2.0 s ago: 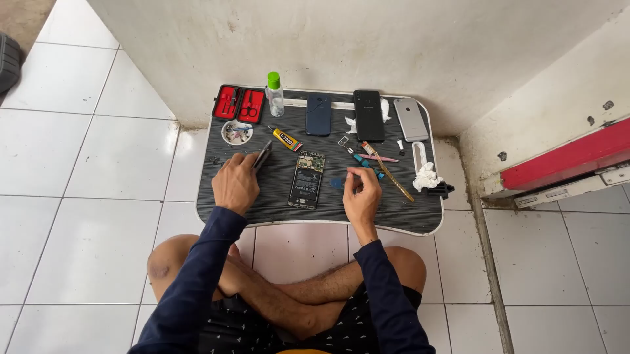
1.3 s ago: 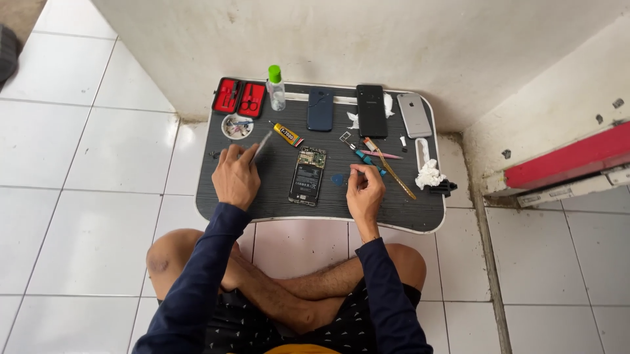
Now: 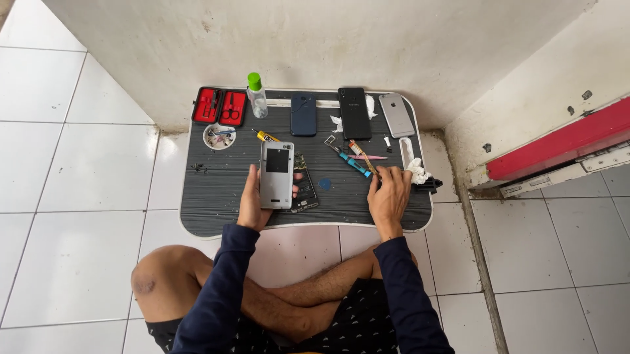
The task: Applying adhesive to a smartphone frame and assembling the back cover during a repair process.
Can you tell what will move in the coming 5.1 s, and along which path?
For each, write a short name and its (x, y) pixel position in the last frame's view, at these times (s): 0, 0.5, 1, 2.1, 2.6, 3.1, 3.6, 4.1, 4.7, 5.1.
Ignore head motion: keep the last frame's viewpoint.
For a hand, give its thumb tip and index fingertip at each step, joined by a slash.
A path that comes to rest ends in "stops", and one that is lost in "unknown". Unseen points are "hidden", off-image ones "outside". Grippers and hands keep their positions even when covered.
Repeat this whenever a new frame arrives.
silver phone back cover: (277, 175) (272, 174) (273, 175) (259, 169) (255, 167) (253, 170) (256, 169) (261, 172) (267, 176) (256, 173)
golden toothbrush: (371, 166) (316, 176) (300, 166) (289, 211) (267, 224) (264, 214) (289, 203) (279, 198) (282, 167) (274, 207)
left hand: (251, 165)/(279, 158) (250, 166)/(279, 166) (253, 164)/(275, 166) (237, 163)/(264, 159) (234, 163)/(261, 160) (234, 168)/(261, 161) (230, 164)/(264, 159) (236, 166)/(267, 160) (244, 165)/(272, 166) (231, 164)/(265, 164)
right hand: (376, 176)/(377, 170) (325, 186)/(318, 178) (315, 172)/(302, 168) (298, 226)/(291, 218) (276, 236)/(268, 226) (267, 226)/(259, 215) (296, 221)/(291, 210) (287, 211)/(275, 198) (293, 179)/(281, 170) (285, 217)/(274, 209)

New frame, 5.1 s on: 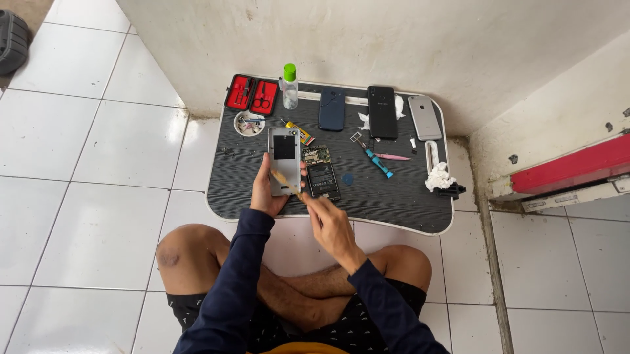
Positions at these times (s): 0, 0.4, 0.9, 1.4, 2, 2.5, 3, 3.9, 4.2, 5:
silver phone back cover: (285, 161) (285, 166) (283, 166) (285, 168) (295, 173) (297, 175) (295, 171) (282, 164) stops
golden toothbrush: (299, 196) (313, 182) (312, 195) (305, 187) (319, 168) (316, 155) (308, 167) (312, 198) (312, 171) (299, 193)
left hand: (262, 150)/(294, 153) (263, 155)/(292, 156) (262, 154)/(291, 155) (263, 152)/(291, 154) (262, 157)/(301, 161) (260, 158)/(304, 165) (256, 158)/(298, 161) (261, 152)/(293, 154) (267, 152)/(296, 155) (267, 151)/(290, 153)
right hand: (309, 207)/(300, 197) (323, 194)/(313, 185) (323, 203)/(311, 196) (317, 200)/(308, 192) (330, 177)/(318, 170) (330, 166)/(320, 160) (327, 177)/(314, 170) (321, 212)/(315, 202) (320, 186)/(315, 175) (308, 205)/(300, 192)

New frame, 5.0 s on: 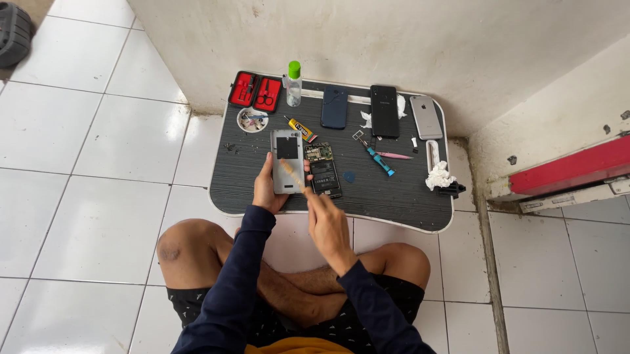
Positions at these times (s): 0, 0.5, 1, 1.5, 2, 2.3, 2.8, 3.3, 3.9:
silver phone back cover: (287, 161) (291, 161) (289, 162) (290, 161) (293, 164) (295, 166) (300, 158) (337, 178) (352, 184)
golden toothbrush: (303, 190) (304, 162) (297, 185) (304, 174) (302, 162) (325, 166) (370, 167) stops
left hand: (272, 147)/(294, 150) (271, 151)/(290, 154) (267, 151)/(296, 153) (277, 151)/(283, 148) (274, 156)/(288, 154) (275, 153)/(304, 159) (289, 154)/(303, 156) (331, 181)/(314, 140) (318, 167)/(331, 169)
right hand: (311, 201)/(304, 189) (313, 178)/(307, 163) (308, 208)/(297, 183) (312, 201)/(306, 175) (315, 182)/(303, 163) (338, 190)/(329, 170) (369, 178)/(370, 167) (355, 187)/(358, 176) (368, 178)/(376, 163)

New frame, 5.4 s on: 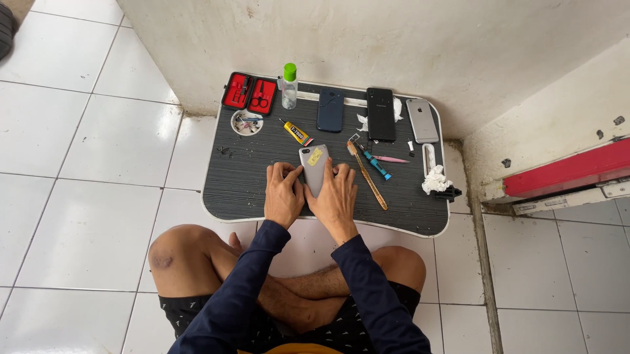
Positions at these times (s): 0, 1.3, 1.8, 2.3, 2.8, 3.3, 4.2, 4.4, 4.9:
silver phone back cover: (316, 169) (323, 173) (328, 173) (325, 178) (322, 167) (327, 164) (332, 176) (330, 179) (328, 188)
left hand: (296, 181)/(301, 169) (314, 181)/(309, 168) (316, 178)/(296, 157) (317, 173)/(321, 165) (314, 160)/(317, 158) (323, 175)/(323, 179) (324, 166)/(325, 175) (325, 162)/(325, 175) (323, 159)/(326, 175)
right hand: (306, 187)/(329, 162) (324, 193)/(339, 167) (314, 191)/(340, 165) (332, 179)/(330, 175) (326, 191)/(324, 189) (336, 183)/(328, 187) (339, 181)/(335, 199) (338, 178)/(335, 198) (341, 177)/(342, 198)

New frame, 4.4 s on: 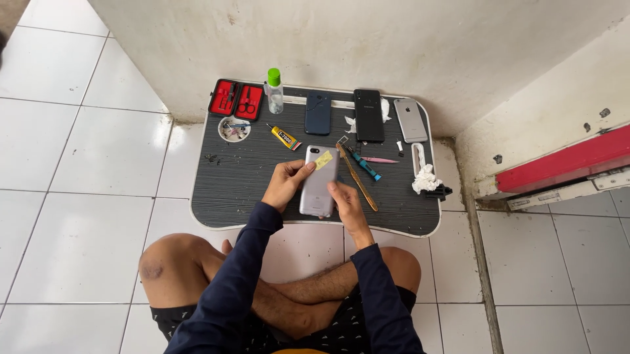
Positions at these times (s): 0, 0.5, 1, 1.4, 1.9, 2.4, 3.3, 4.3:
silver phone back cover: (319, 181) (317, 190) (320, 200) (320, 202) (313, 183) (324, 177) stops
left hand: (313, 164)/(314, 177) (311, 161)/(314, 177) (319, 163)/(320, 180) (320, 166)/(322, 182) (313, 168)/(317, 180) (314, 186)/(319, 170) (317, 183)/(320, 180) (318, 180)/(319, 180)
right hand: (326, 179)/(323, 200) (330, 178)/(331, 199) (331, 172)/(331, 194) (338, 169)/(334, 194) (341, 179)/(349, 152) (339, 185)/(342, 183) (330, 183)/(329, 182) (343, 187)/(340, 182)

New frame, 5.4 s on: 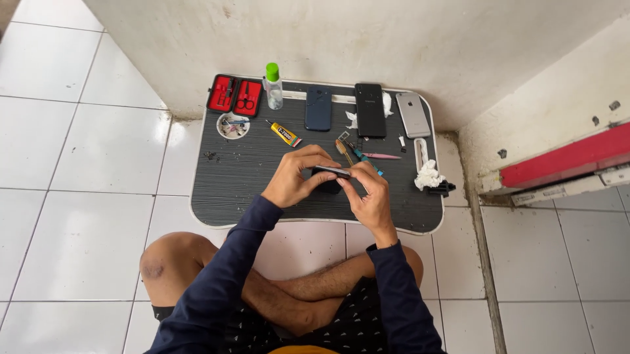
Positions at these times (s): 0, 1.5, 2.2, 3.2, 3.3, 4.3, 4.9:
silver phone back cover: (332, 170) (320, 169) (323, 181) (324, 181) (325, 181) (335, 183) (332, 174)
left hand: (336, 176)/(337, 170) (321, 175)/(323, 164) (317, 184)/(321, 181) (317, 183)/(318, 182) (318, 182)/(319, 183) (321, 184)/(325, 181) (320, 179)/(324, 173)
right hand: (340, 178)/(338, 174) (337, 183)/(333, 177) (332, 186)/(328, 180) (331, 185)/(331, 185) (331, 184)/(331, 185) (343, 191)/(338, 183) (348, 185)/(346, 182)

